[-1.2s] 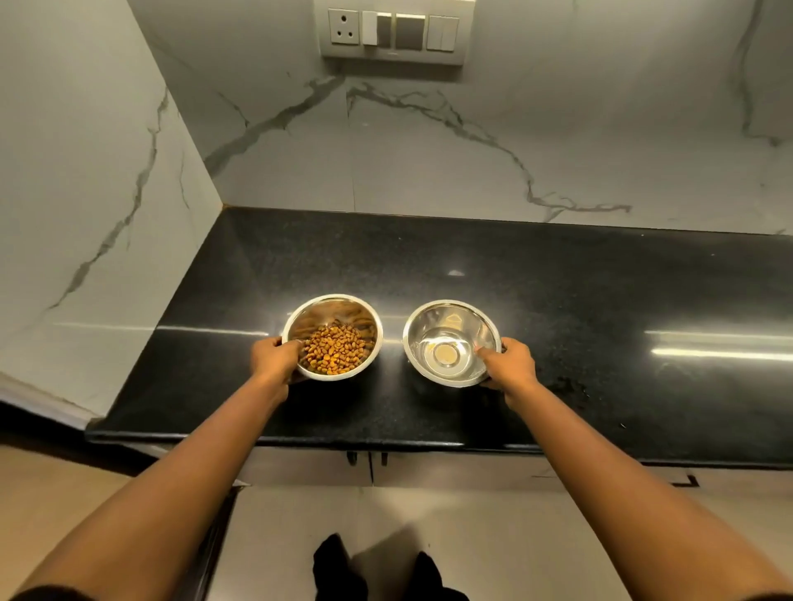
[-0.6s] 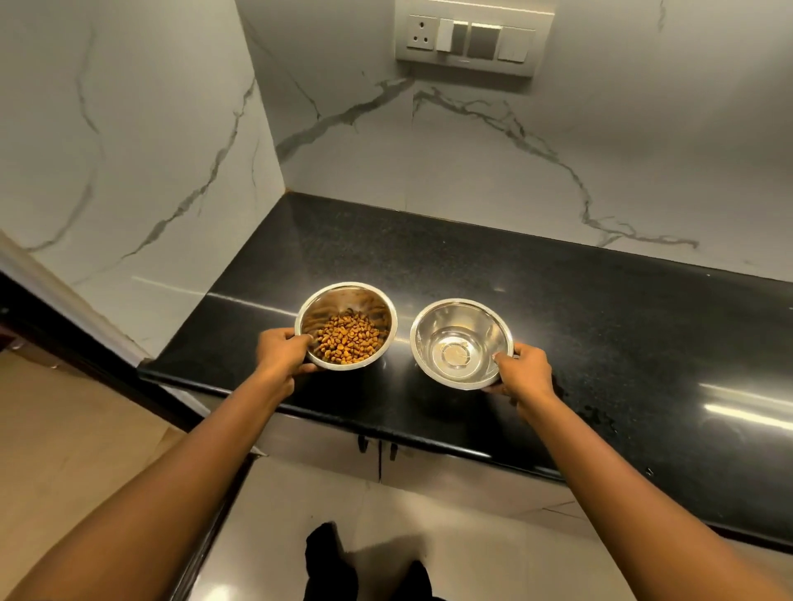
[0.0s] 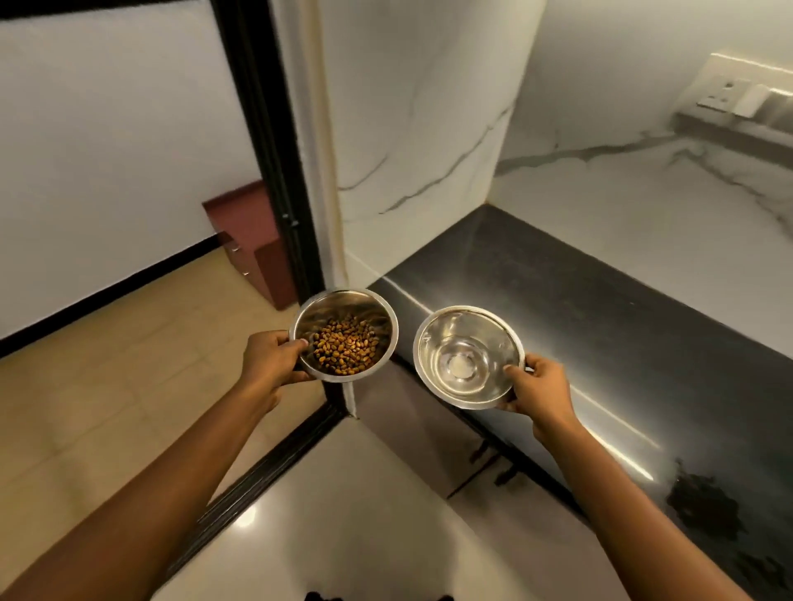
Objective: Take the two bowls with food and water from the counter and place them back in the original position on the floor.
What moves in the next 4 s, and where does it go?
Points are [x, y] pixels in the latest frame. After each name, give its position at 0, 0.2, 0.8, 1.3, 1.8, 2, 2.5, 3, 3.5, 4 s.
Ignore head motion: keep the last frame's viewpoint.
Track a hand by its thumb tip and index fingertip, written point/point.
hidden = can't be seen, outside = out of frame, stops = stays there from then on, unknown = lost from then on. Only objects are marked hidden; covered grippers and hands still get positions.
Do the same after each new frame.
steel bowl of pet kibble: [344, 335] [240, 347] [75, 344] [8, 293] [4, 256] [4, 245] [35, 248] [86, 294] [114, 314] [118, 319]
steel bowl of water: [468, 357] [366, 355] [209, 313] [146, 256] [113, 226] [103, 215] [106, 221] [140, 265] [159, 290] [161, 295]
left hand: [293, 346]/[299, 347] [190, 370]/[195, 364] [28, 377]/[32, 369] outside outside outside [22, 260]/[19, 262] [75, 303]/[72, 305] [107, 324]/[104, 325] [113, 329]/[108, 330]
right hand: [504, 374]/[495, 366] [403, 364]/[396, 364] [243, 307]/[236, 307] [180, 254]/[176, 252] [137, 221]/[132, 219] [127, 210]/[120, 209] [125, 215]/[121, 214] [152, 258]/[149, 256] [170, 286]/[168, 284] [172, 292]/[170, 289]

